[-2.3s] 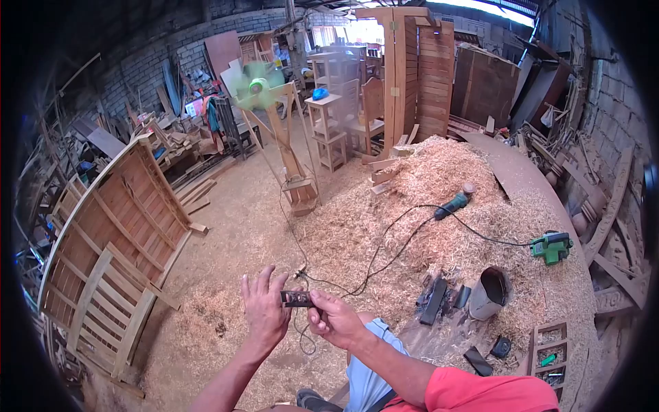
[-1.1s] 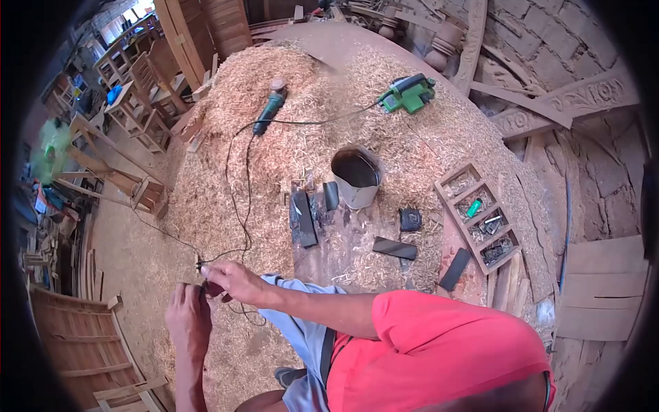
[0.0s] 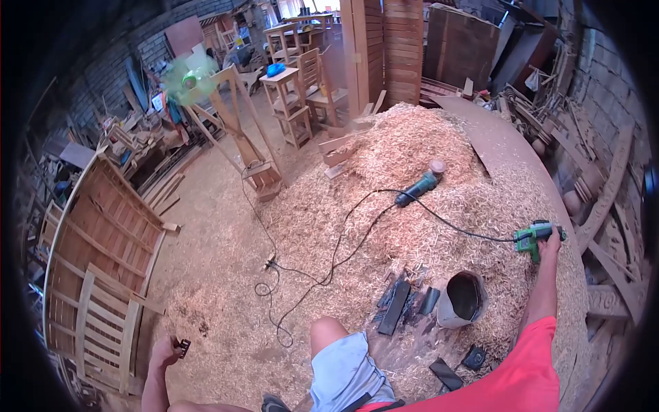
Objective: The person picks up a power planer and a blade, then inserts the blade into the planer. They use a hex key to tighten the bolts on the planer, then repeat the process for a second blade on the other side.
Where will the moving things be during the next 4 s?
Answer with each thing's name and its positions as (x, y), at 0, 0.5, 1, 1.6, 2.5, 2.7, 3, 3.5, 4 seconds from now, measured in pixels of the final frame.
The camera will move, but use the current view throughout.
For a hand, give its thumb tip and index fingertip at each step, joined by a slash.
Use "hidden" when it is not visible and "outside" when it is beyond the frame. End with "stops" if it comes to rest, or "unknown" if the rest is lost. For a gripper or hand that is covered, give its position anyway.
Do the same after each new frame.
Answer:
green electric hand planer: (536, 238) (528, 234) (347, 177) outside outside outside outside outside (314, 405)
slotted planer blade: (183, 348) (179, 365) (156, 334) (162, 368) outside outside outside (237, 399) (250, 383)
left hand: (179, 351)/(176, 347) (175, 367)/(172, 367) (152, 333)/(149, 332) outside/(123, 410) outside/(202, 401) outside/(203, 408) (227, 385)/(229, 372) (246, 369)/(249, 358) (258, 358)/(261, 347)
right hand: (553, 222)/(549, 224) (557, 207)/(550, 213) (389, 124)/(393, 125) outside (345, 410)/outside (345, 409)/(311, 406) (348, 392)/(327, 383) (349, 387)/(329, 384) (343, 385)/(339, 366)

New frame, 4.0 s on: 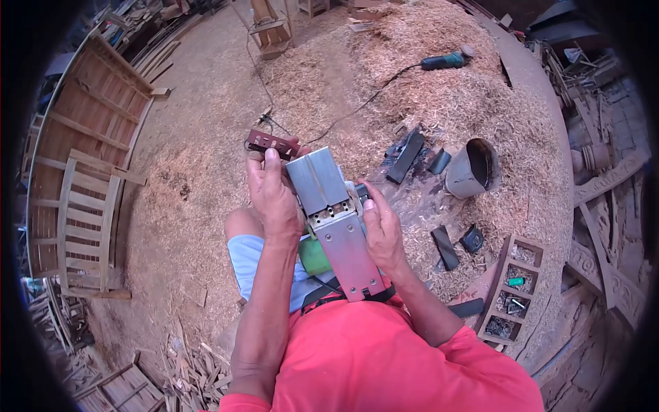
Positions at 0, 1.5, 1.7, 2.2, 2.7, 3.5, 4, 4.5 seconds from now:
green electric hand planer: (334, 225) (354, 206) (357, 200) (328, 208) (300, 229) (309, 225) (315, 220) (323, 217)
slotted planer blade: (272, 145) (204, 256) (223, 313) (253, 321) (244, 326) stops
left hand: (269, 151)/(274, 140) (204, 260)/(207, 262) (222, 315)/(224, 317) (251, 328)/(253, 331) (255, 240)/(252, 233) (299, 211)/(296, 207) (286, 216)/(291, 220) (299, 214)/(305, 212)
right hand: (368, 204)/(363, 181) (383, 187)/(380, 175) (381, 185)/(381, 176) (355, 184)/(353, 164) (311, 209)/(314, 183) (322, 208)/(326, 179) (337, 203)/(341, 176) (353, 181)/(349, 172)

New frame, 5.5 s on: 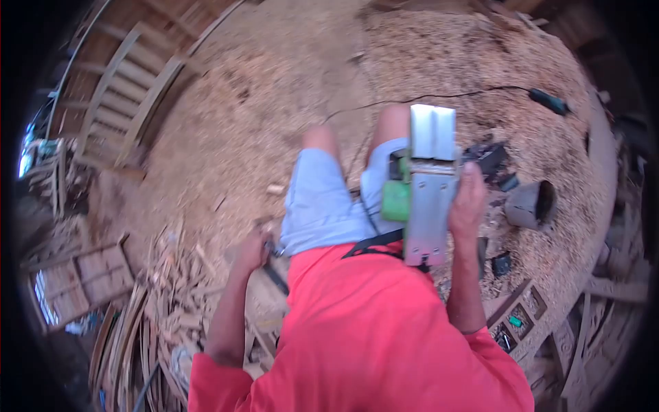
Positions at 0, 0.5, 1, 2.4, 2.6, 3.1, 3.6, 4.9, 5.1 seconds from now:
green electric hand planer: (426, 185) (417, 181) (428, 185) (421, 183) (420, 184) (430, 184) (430, 184) (439, 186) (441, 188)
slotted planer blade: (274, 248) (275, 247) hidden (340, 168) (393, 153) (446, 166) (449, 165) (459, 166) (463, 168)
left hand: (269, 248)/(270, 238) (274, 260)/(273, 249) (274, 254)/(272, 249) (325, 178)/(327, 166) (369, 165)/(372, 150) (418, 179)/(431, 165) (417, 177)/(436, 161) (430, 177)/(440, 169) (434, 179)/(443, 171)

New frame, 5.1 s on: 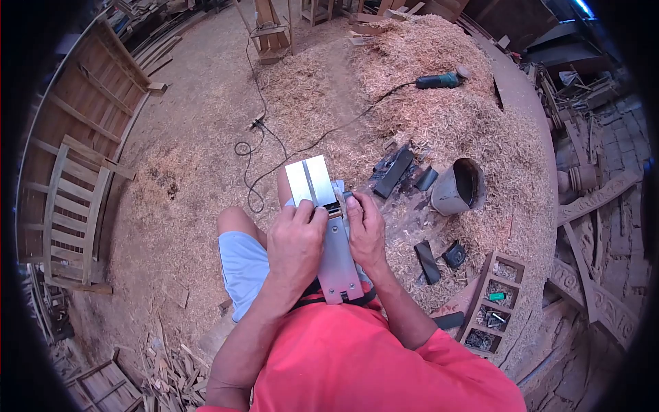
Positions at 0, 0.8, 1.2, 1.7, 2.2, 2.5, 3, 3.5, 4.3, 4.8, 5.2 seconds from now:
green electric hand planer: (329, 231) (334, 231) (331, 231) (336, 233) (325, 244) (318, 243) (317, 240) (313, 238) (313, 254) (338, 277) (343, 257)
slotted planer blade: (328, 209) (329, 212) (326, 217) (332, 216) (324, 228) (316, 228) (313, 226) (312, 224) (318, 245) (342, 261) (347, 242)
left hand: (317, 227)/(320, 216) (320, 243)/(326, 214) (305, 231)/(293, 217) (317, 220)/(317, 220) (310, 231)/(308, 225) (300, 232)/(300, 224) (299, 228)/(299, 220) (300, 225)/(295, 223) (308, 245)/(302, 242) (333, 259)/(333, 241) (342, 242)/(337, 229)
right hand: (351, 200)/(352, 196) (344, 206)/(356, 197) (345, 211)/(357, 197) (351, 214)/(360, 199) (338, 235)/(346, 213) (332, 231)/(337, 209) (328, 227)/(335, 207) (326, 226)/(332, 205) (329, 251)/(348, 224) (351, 275)/(382, 254) (457, 299)/(465, 298)

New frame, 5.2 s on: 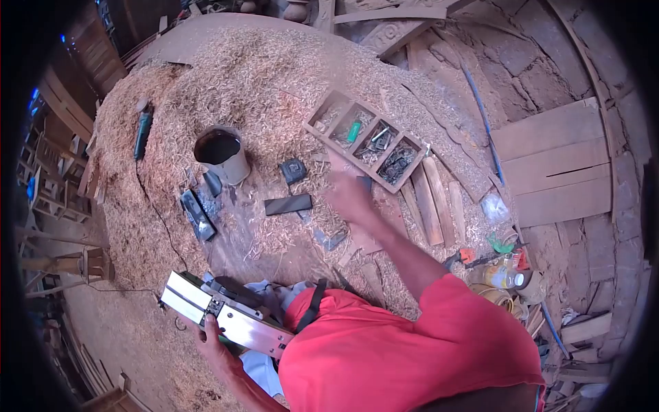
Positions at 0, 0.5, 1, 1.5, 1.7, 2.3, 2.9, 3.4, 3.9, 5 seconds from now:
dark three-hole blade clamp plate: (426, 150) (412, 147) (396, 145) (247, 262) (231, 278) (212, 331) (197, 318) (197, 313) stops
left hand: (208, 316)/(205, 309) (207, 311)/(203, 308) (209, 318)/(210, 316) (205, 319)/(210, 319) (203, 318)/(209, 319) (196, 325)/(211, 321) (195, 325)/(208, 321) (198, 319)/(209, 315) (199, 315)/(209, 313) (200, 311)/(212, 315)
right hand: (320, 195)/(327, 182) (389, 172)/(397, 154) (392, 147)/(396, 144) (254, 249)/(245, 238) (239, 260)/(229, 250) (234, 310)/(217, 312) (220, 308)/(206, 306) (215, 301)/(205, 299) (215, 299)/(206, 299) (221, 299)/(212, 296)

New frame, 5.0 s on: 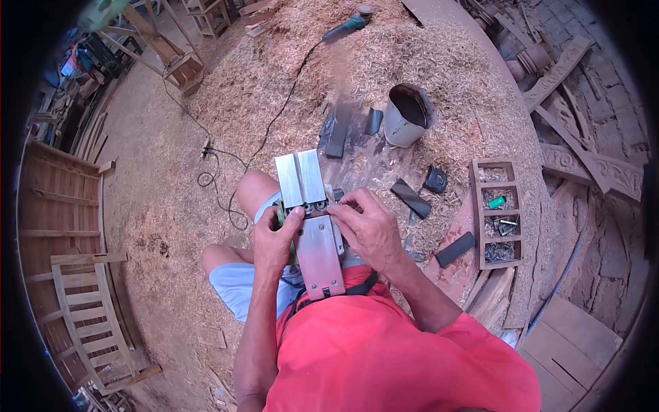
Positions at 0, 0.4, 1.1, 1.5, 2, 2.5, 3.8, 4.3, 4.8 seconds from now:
dark three-hole blade clamp plate: (312, 209) (313, 208) (310, 206) (306, 206) (307, 206) (293, 205) (300, 209) stops
small metal bolt: hidden hidden hidden hidden hidden hidden hidden (347, 194) (307, 206)
left hand: (297, 208)/(295, 219) (299, 208)/(294, 218) (300, 206)/(296, 216) (296, 206)/(293, 212) (294, 211)/(289, 215) (285, 206)/(286, 205) (288, 215)/(287, 216) stops
right hand: (337, 220)/(334, 210) (338, 221)/(346, 215) (324, 206)/(335, 184) (323, 205)/(330, 182) (367, 212)/(379, 198) (462, 243)/(464, 242) (484, 231)/(486, 228) (352, 204)/(349, 191) (317, 209)/(310, 202)

